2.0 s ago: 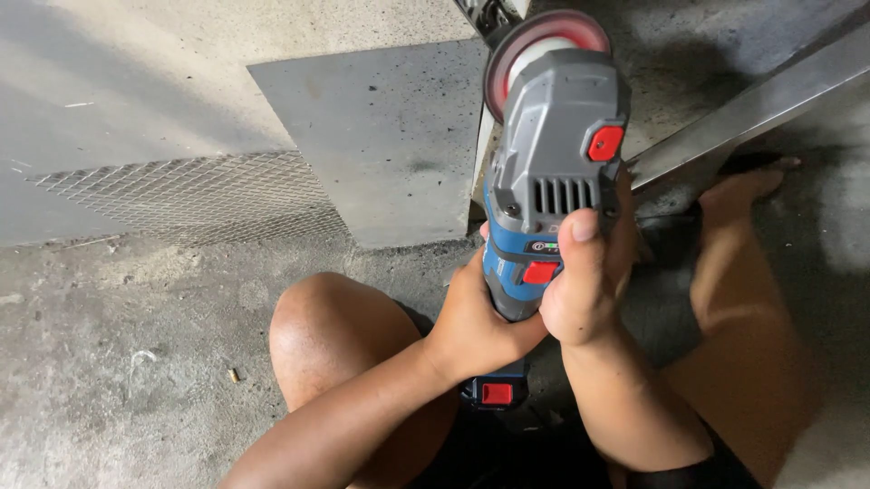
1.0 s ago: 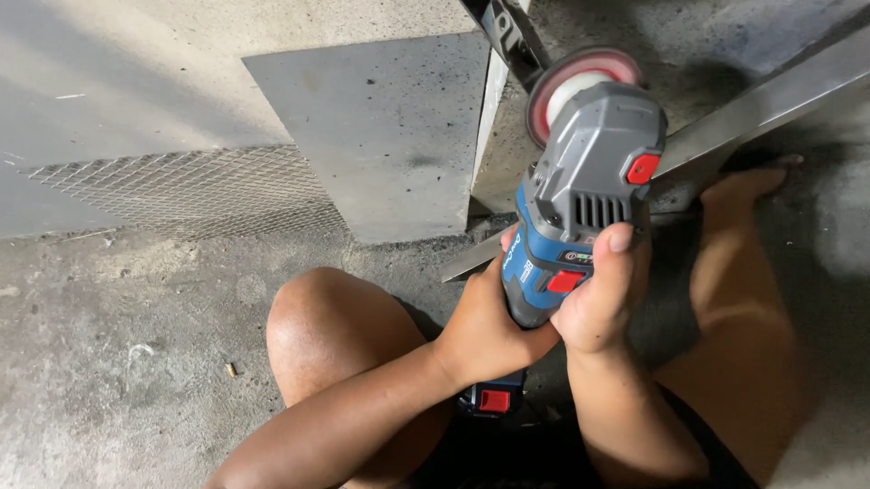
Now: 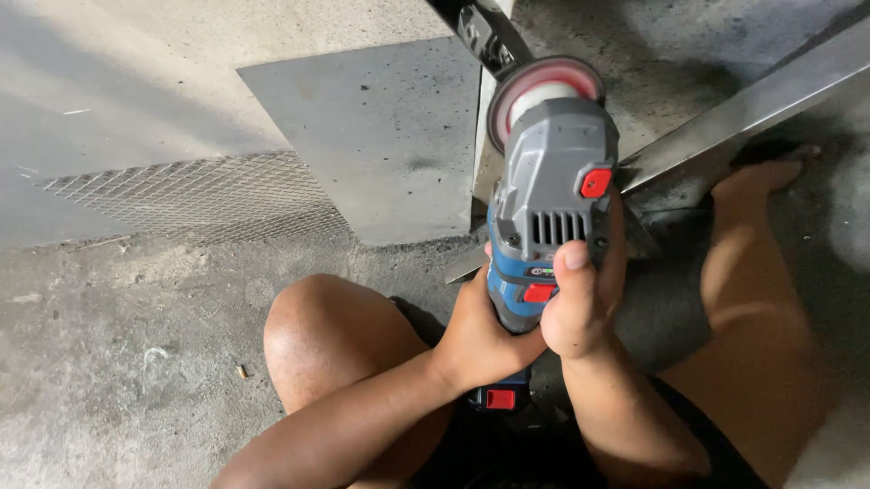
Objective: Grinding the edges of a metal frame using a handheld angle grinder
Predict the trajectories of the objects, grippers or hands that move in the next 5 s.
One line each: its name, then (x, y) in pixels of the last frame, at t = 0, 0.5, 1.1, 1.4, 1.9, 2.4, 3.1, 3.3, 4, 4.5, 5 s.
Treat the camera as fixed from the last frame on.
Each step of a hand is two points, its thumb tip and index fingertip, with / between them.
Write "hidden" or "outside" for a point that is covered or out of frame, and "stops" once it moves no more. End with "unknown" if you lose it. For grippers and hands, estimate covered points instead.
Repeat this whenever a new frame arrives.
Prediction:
blue and grey cordless angle grinder: (544, 236) (574, 243) (597, 250) (602, 242) (606, 231) (611, 233) (610, 258) (612, 256) (599, 261) (593, 252) (596, 264)
left hand: (557, 314)/(538, 277) (580, 326)/(558, 284) (583, 334)/(559, 297) (591, 337)/(563, 301) (586, 334)/(557, 292) (588, 338)/(558, 287) (589, 355)/(558, 299) (583, 351)/(557, 301) (577, 345)/(556, 301) (591, 325)/(564, 282) (580, 348)/(558, 304)
right hand: (570, 247)/(569, 167) (601, 251)/(603, 184) (630, 255)/(610, 203) (641, 247)/(623, 195) (673, 235)/(597, 196) (677, 236)/(608, 192) (657, 257)/(595, 233) (661, 256)/(598, 234) (635, 269)/(619, 219) (627, 260)/(617, 202) (633, 271)/(622, 220)

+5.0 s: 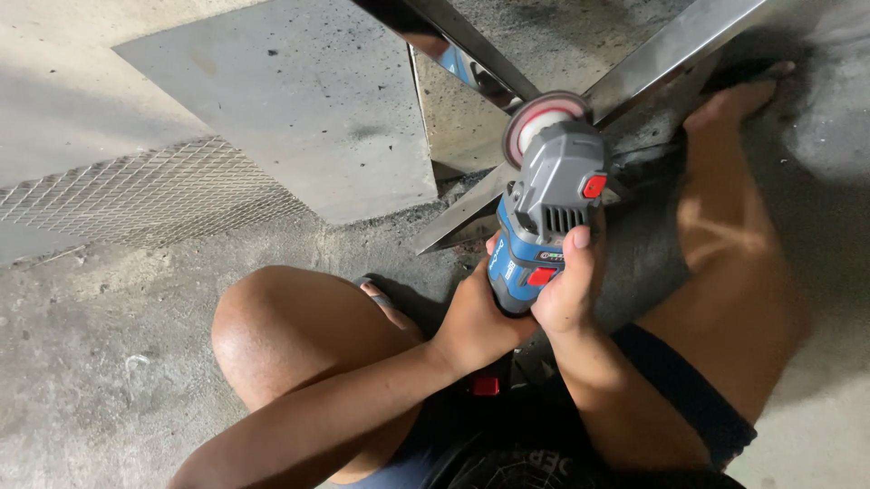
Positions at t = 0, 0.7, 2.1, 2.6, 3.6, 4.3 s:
blue and grey cordless angle grinder: (545, 228) (548, 226) (559, 219) (594, 236) (610, 242) (611, 223)
left hand: (542, 319)/(518, 274) (542, 316)/(516, 274) (550, 320)/(516, 268) (553, 327)/(535, 273) (579, 347)/(569, 264) (581, 334)/(573, 261)
right hand: (575, 233)/(564, 175) (582, 228)/(563, 171) (604, 224)/(597, 157) (543, 266)/(672, 168) (563, 290)/(661, 188) (566, 260)/(666, 150)

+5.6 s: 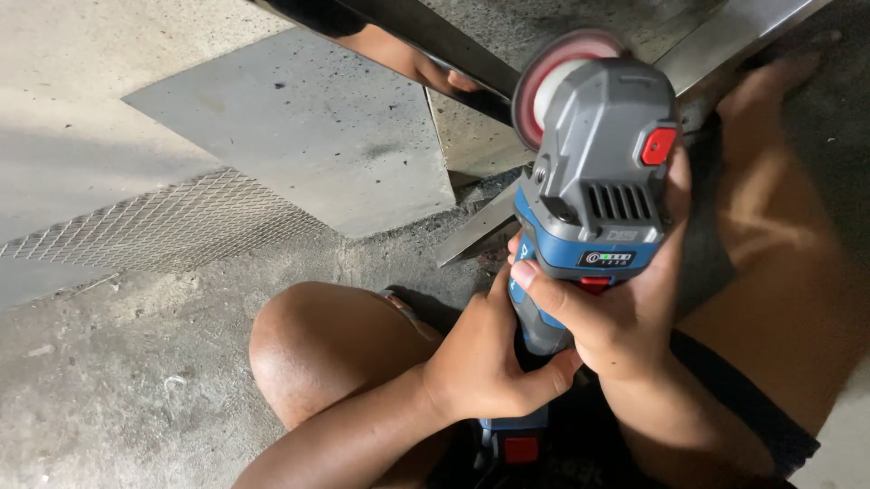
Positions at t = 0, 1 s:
blue and grey cordless angle grinder: (587, 224) (561, 203)
left hand: (567, 364)/(546, 267) (541, 358)/(524, 256)
right hand: (530, 281)/(648, 134) (500, 268)/(617, 94)

